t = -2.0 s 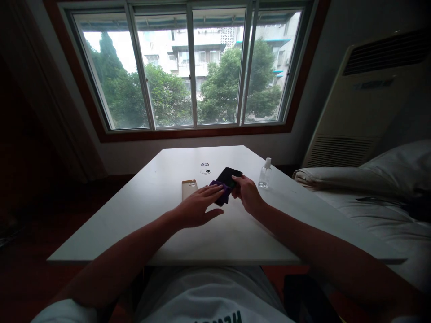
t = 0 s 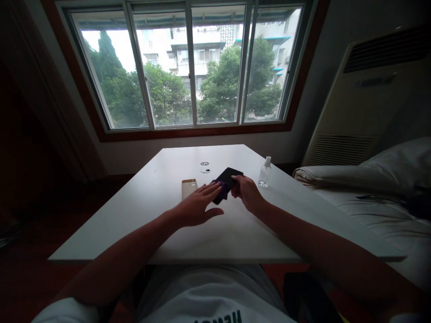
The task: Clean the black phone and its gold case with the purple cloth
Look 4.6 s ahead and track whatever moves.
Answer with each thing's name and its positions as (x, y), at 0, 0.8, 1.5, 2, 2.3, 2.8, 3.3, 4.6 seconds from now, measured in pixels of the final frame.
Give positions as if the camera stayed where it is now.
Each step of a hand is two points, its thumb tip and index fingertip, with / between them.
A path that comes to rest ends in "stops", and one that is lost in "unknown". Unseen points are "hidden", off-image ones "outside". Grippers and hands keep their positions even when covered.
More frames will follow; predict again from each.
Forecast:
black phone: (228, 180) (228, 180) (228, 180) (225, 186) (226, 185) (224, 193) (219, 201) (217, 202)
purple cloth: (220, 190) (219, 191) (220, 191) (223, 189) (223, 191) (223, 190) (223, 195) (197, 187)
left hand: (224, 213)/(225, 186) (222, 212)/(223, 186) (223, 212)/(224, 186) (222, 210)/(224, 185) (222, 212)/(223, 187) (222, 211)/(224, 187) (220, 208)/(225, 194) (193, 172)/(199, 177)
right hand: (233, 177)/(234, 181) (233, 176)/(235, 181) (234, 176)/(235, 181) (229, 179)/(230, 185) (231, 177)/(231, 182) (229, 179)/(230, 185) (223, 184)/(223, 188) (221, 187)/(223, 193)

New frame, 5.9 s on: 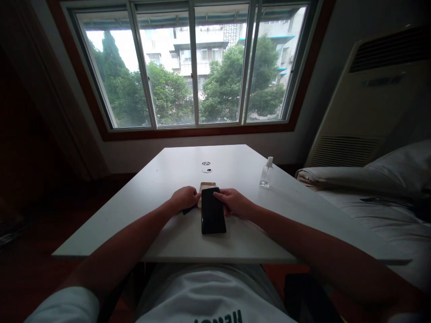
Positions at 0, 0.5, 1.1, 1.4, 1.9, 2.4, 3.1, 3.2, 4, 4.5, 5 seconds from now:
purple cloth: (188, 208) (189, 208) (189, 199) (199, 198) (219, 188) (216, 193) (215, 192) (217, 191) (218, 188) (220, 180) (216, 199)
left hand: (201, 194)/(196, 200) (202, 194)/(198, 202) (199, 176)/(199, 187) (198, 171)/(207, 182) (219, 196)/(214, 182) (218, 195)/(217, 188) (201, 178)/(203, 180) (200, 178)/(203, 179) (201, 177)/(204, 176) (202, 178)/(206, 177) (205, 183)/(204, 190)
right hand: (214, 194)/(213, 200) (213, 197)/(212, 200) (215, 190)/(216, 183) (209, 204)/(206, 187) (224, 181)/(223, 182) (219, 191)/(219, 178) (231, 180)/(229, 175) (232, 179)/(231, 174) (234, 176)/(234, 168) (236, 175)/(236, 166) (227, 185)/(222, 185)

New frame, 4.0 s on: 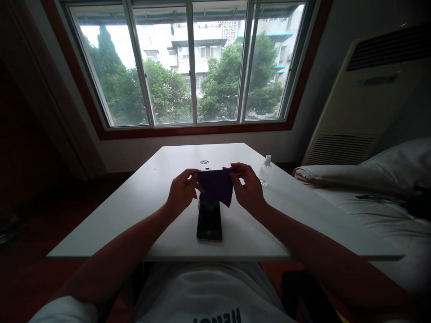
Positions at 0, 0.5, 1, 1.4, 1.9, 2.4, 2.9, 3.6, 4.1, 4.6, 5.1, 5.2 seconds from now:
purple cloth: (215, 187) (217, 179) (214, 198) (213, 195) (213, 199) (213, 205) (214, 191) (211, 186) (210, 181) (208, 212) (209, 209) (209, 209)
left hand: (199, 175)/(201, 174) (200, 176)/(204, 175) (203, 181)/(201, 189) (202, 176)/(198, 190) (204, 182)/(201, 189) (205, 202)/(203, 190) (205, 188)/(203, 179) (199, 180)/(199, 177) (195, 176)/(198, 176) (190, 220)/(192, 220) (195, 197)/(193, 197) (199, 198)/(196, 199)
right hand: (232, 174)/(232, 166) (233, 173)/(234, 164) (225, 183)/(219, 183) (224, 177)/(222, 182) (222, 178)/(222, 184) (225, 207)/(222, 184) (226, 182)/(229, 168) (225, 180)/(221, 175) (226, 177)/(223, 174) (230, 220)/(227, 219) (220, 198)/(219, 195) (217, 197)/(216, 195)

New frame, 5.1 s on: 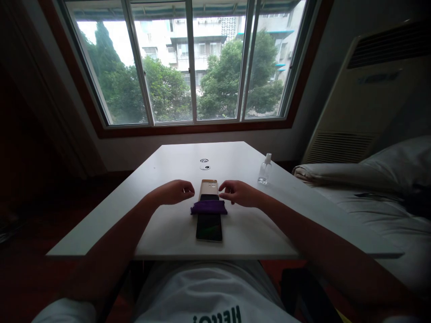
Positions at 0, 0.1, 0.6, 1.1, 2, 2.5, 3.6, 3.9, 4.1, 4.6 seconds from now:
black phone: (209, 223) (209, 223) (209, 223) (209, 223) (220, 200) (217, 198) (218, 200) (218, 200) (216, 202) (215, 195)
purple cloth: (209, 207) (209, 207) (207, 205) (209, 203) (219, 180) (230, 168) (207, 186) (210, 183) (203, 190) (211, 188)
left hand: (195, 195)/(193, 196) (199, 197)/(196, 198) (207, 208)/(203, 194) (208, 200)/(203, 197) (213, 183)/(230, 194) (213, 190)/(227, 194) (216, 201)/(220, 190) (218, 203)/(223, 193) (216, 199)/(219, 192) (215, 198)/(218, 186)
right hand: (220, 196)/(219, 193) (218, 195)/(216, 193) (210, 209)/(208, 192) (208, 204)/(208, 189) (221, 178)/(218, 179) (232, 170)/(232, 165) (217, 191)/(208, 187) (218, 189)/(209, 182) (215, 197)/(206, 199) (220, 190)/(215, 187)

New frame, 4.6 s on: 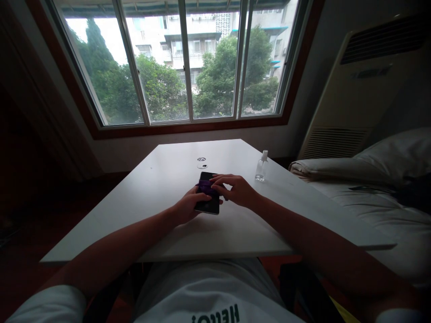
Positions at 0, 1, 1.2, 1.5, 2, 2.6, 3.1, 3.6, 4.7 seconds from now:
black phone: (208, 195) (209, 196) (210, 196) (210, 198) (214, 207) stops
purple cloth: (207, 188) (229, 169) (223, 178) (216, 183) (221, 187) (230, 191) (225, 186) (231, 189) (228, 193)
left hand: (212, 197)/(214, 185) (210, 198)/(217, 188) (210, 198)/(217, 188) (212, 197)/(218, 188) (218, 209)/(220, 193) (218, 210)/(223, 200) (218, 208)/(224, 199) (216, 208)/(222, 196) (220, 211)/(221, 198)
right hand: (216, 189)/(211, 186) (229, 173)/(232, 161) (223, 183)/(217, 169) (222, 177)/(215, 173) (216, 192)/(212, 179) (223, 195)/(217, 192) (216, 180)/(216, 185) (222, 190)/(218, 189) (217, 194)/(219, 195)

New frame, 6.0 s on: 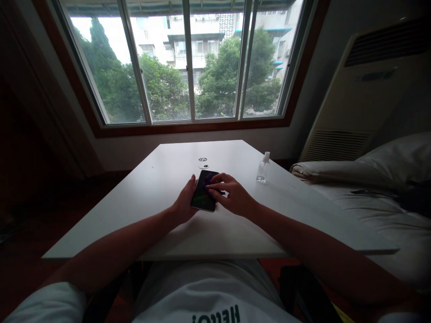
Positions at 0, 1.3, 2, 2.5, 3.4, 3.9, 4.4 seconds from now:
black phone: (205, 191) (204, 193) (206, 194) (205, 196) (214, 205) (215, 208) (216, 208)
purple cloth: (212, 182) (211, 189) (219, 184) (215, 189) (218, 186) (212, 190) (222, 184)
left hand: (197, 175)/(212, 180) (196, 177)/(214, 185) (196, 178)/(215, 185) (196, 178)/(215, 186) (219, 198)/(222, 194) (220, 208)/(221, 199) (219, 211)/(220, 199)
right hand: (212, 192)/(206, 189) (211, 198)/(205, 192) (218, 185)/(215, 181) (213, 193)/(210, 189) (215, 188)/(211, 186) (213, 193)/(207, 189) (218, 185)/(214, 183)

